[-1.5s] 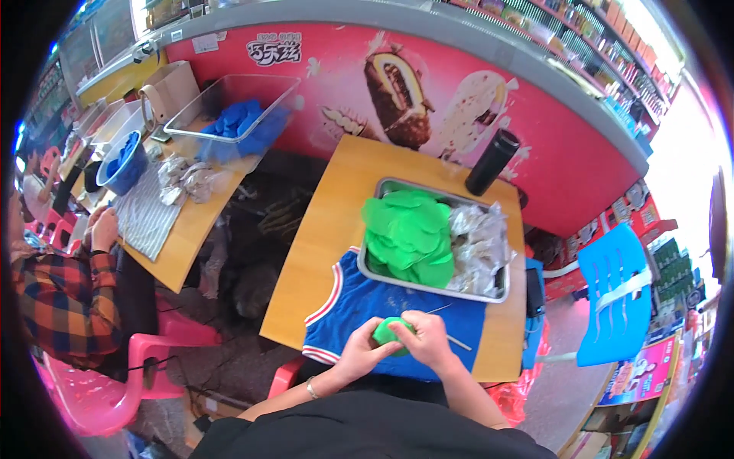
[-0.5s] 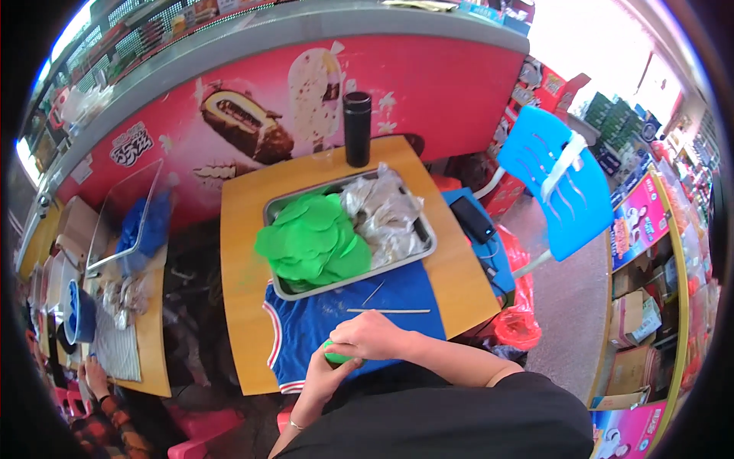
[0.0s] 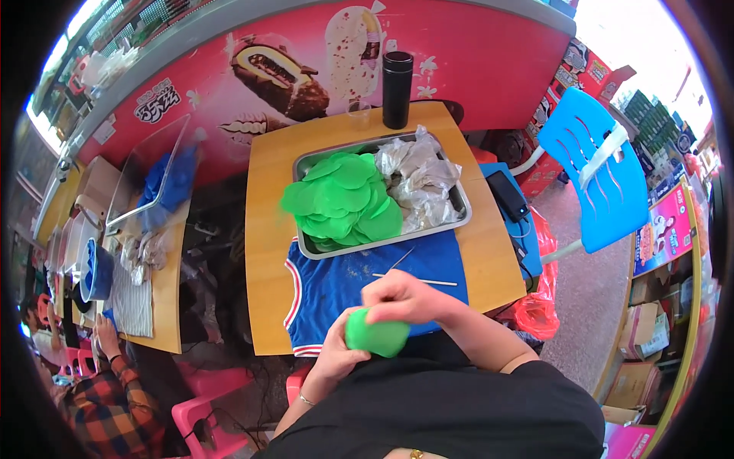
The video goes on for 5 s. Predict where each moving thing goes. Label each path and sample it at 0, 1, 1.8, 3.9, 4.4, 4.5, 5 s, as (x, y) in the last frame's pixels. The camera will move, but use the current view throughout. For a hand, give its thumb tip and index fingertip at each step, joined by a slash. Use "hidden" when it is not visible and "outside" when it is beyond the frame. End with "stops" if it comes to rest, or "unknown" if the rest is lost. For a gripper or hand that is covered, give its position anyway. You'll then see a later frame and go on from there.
green fabric pouch: (376, 333) (478, 197) stops
green fabric pouch: hidden hidden hidden (345, 287) (354, 305) stops
left hand: (376, 347)/(372, 313) outside outside (333, 281)/(329, 280) (358, 294)/(345, 284) (356, 294)/(341, 281) (348, 293)/(341, 286)
right hand: (371, 322)/(386, 315) (485, 182)/(493, 187) (485, 158)/(485, 151) (362, 287)/(362, 271) (353, 300)/(353, 279) (355, 303)/(354, 279) (351, 296)/(353, 275)

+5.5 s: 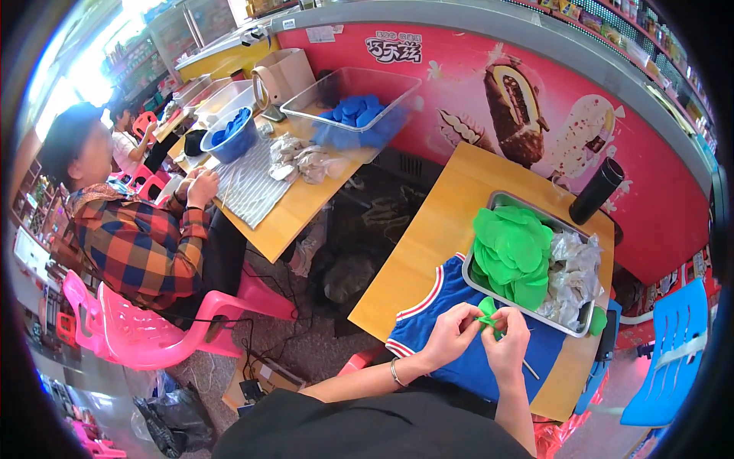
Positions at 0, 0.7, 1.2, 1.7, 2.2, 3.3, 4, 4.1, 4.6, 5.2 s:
green fabric pouch: (489, 314) (478, 303) (485, 319) (470, 318) (481, 323) (479, 331) (472, 344) (477, 332) (473, 322) (473, 322)
left hand: (481, 319)/(482, 314) (479, 312)/(472, 315) (479, 321)/(481, 317) (473, 319)/(469, 316) (476, 317)/(478, 321) (474, 331)/(482, 333) (463, 344)/(474, 348) (469, 348)/(481, 345) (469, 320)/(481, 317) (464, 311)/(479, 305)
right hand: (490, 324)/(499, 315) (488, 316)/(493, 312) (489, 328)/(501, 320) (478, 335)/(488, 326) (494, 315)/(505, 311) (491, 318)/(491, 311) (489, 323)/(494, 317) (493, 314)/(499, 306) (485, 330)/(495, 324) (498, 316)/(497, 305)

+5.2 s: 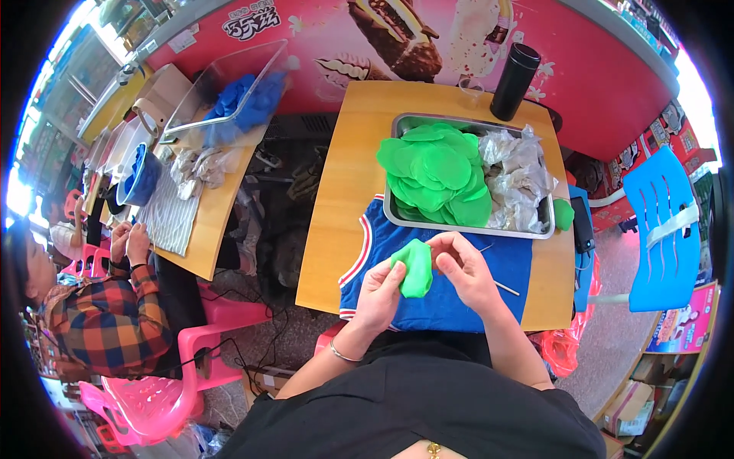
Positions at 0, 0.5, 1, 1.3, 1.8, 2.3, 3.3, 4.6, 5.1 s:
green fabric pouch: (413, 269) (428, 295) (431, 301) (432, 298) (417, 262) (390, 263) (391, 269) (412, 270) (418, 268)
wooden stick: (502, 287) (502, 287) (502, 287) (502, 287) (502, 287) (475, 269) (412, 290) (401, 294) hidden
left hand: (400, 260)/(416, 248) (437, 292)/(439, 288) (445, 304)/(440, 302) (435, 313)/(436, 299) (405, 261)/(403, 256) (379, 245)/(389, 239) (373, 257)/(381, 252) (396, 269)/(401, 253) (409, 278)/(416, 265)
right hand: (438, 254)/(434, 242) (422, 256)/(428, 262) (418, 261)/(424, 259) (421, 253)/(424, 253) (449, 256)/(453, 250) (485, 274)/(484, 267) (424, 283)/(417, 278) (421, 293)/(410, 289) (433, 283)/(433, 283)

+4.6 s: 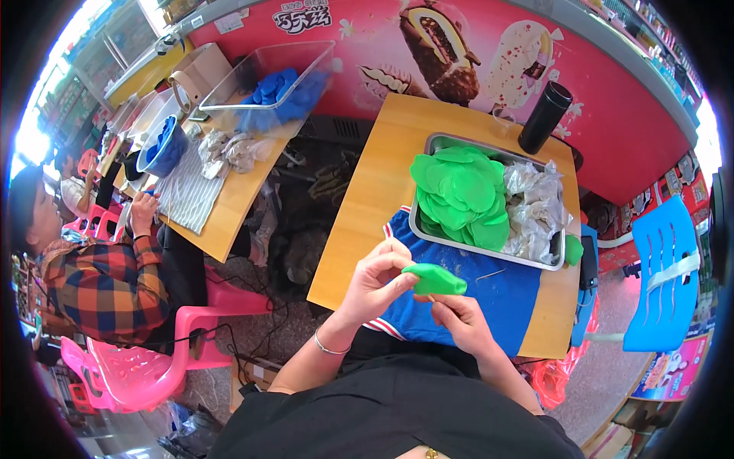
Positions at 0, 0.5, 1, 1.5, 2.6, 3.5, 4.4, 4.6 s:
green fabric pouch: (435, 280) (439, 279) (439, 279) (445, 283) (445, 280) (425, 276) (413, 263) (432, 274)
wooden stick: (430, 297) hidden hidden hidden hidden (453, 284) (453, 267) (482, 247)
left hand: (420, 277)/(426, 263) (430, 287)/(438, 276) (422, 276)/(427, 283) (432, 284)/(438, 284) (430, 287)/(434, 278) (420, 269)/(421, 261) (409, 252)/(410, 251) (426, 263)/(426, 256)
right hand: (436, 305)/(425, 299) (449, 296)/(449, 296) (456, 291)/(456, 293) (458, 294)/(457, 298) (466, 290)/(465, 290) (458, 287)/(458, 284) (464, 280)/(465, 279) (463, 263)/(467, 244)

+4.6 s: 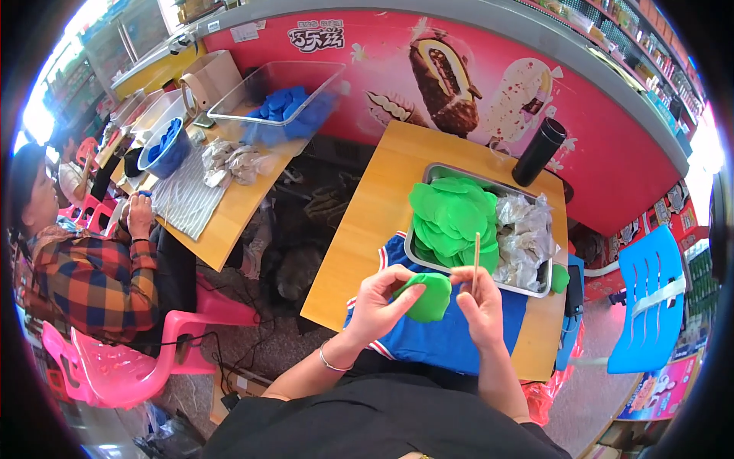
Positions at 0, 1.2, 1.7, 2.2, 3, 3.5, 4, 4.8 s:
green fabric pouch: (427, 296) (405, 292) (414, 303) (417, 301) (422, 303) (397, 313) (382, 338) (426, 325)
wooden stick: (475, 273) (465, 294) (447, 315) (447, 320) (446, 308) (458, 314) stops
small clear plastic bag of brown filling: hidden hidden hidden hidden hidden hidden (519, 250) (462, 294)
left hand: (422, 285)/(423, 279) (389, 258)/(394, 260) (398, 268)/(403, 268) (396, 272)/(397, 269) (417, 287)/(428, 281) (397, 303)/(403, 305) (392, 309)/(388, 324) (458, 298)/(455, 294)
right hand: (456, 287)/(460, 270) (470, 299)/(457, 303) (454, 318)/(450, 313) (455, 322)/(450, 313) (451, 311)/(446, 307) (482, 300)/(480, 290) (529, 247)/(530, 235) (483, 264)/(468, 256)

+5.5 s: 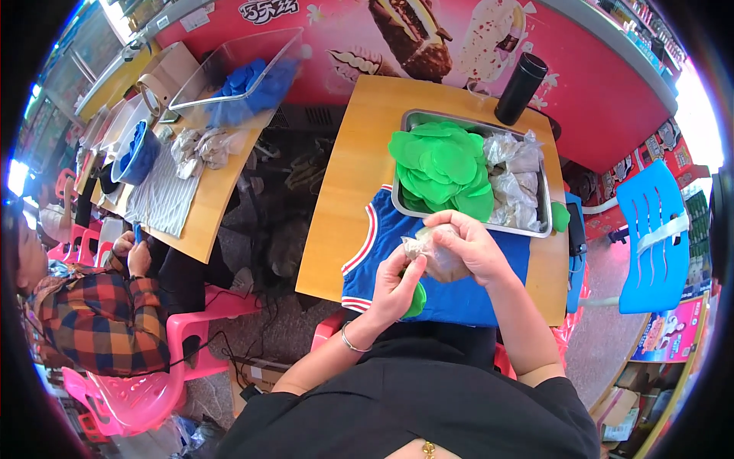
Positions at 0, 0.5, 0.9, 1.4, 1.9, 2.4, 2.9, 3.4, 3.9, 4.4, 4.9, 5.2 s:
green fabric pouch: (414, 299) (422, 307) (404, 304) (380, 286) (404, 291) (405, 301) (410, 280) (425, 265) (429, 267) (433, 279) (428, 280) (427, 280)
small clear plastic bag of brown filling: (442, 252) (445, 244) (442, 258) (429, 257) (437, 253) (432, 269) (466, 256) (479, 254) (473, 247) (461, 253) (451, 269) (451, 270)
left hand: (423, 254)/(433, 253) (448, 275)/(450, 250) (429, 266)/(433, 258) (427, 260)/(419, 243) (417, 244)/(419, 242) (429, 249)/(429, 249) (414, 257)/(421, 256) (416, 248)/(413, 246) (428, 256)/(424, 251) (435, 262)/(432, 257) (438, 260)/(435, 264) (431, 261)/(432, 265)
right hand: (440, 227)/(437, 225) (461, 237)/(453, 192) (478, 241)/(461, 211) (444, 245)/(445, 252) (463, 231)/(454, 241) (429, 301)/(422, 276) (466, 264)/(456, 263) (464, 268)/(463, 260) (460, 258)/(457, 251) (450, 264)/(449, 256) (445, 279)/(446, 273) (447, 285)/(447, 276)

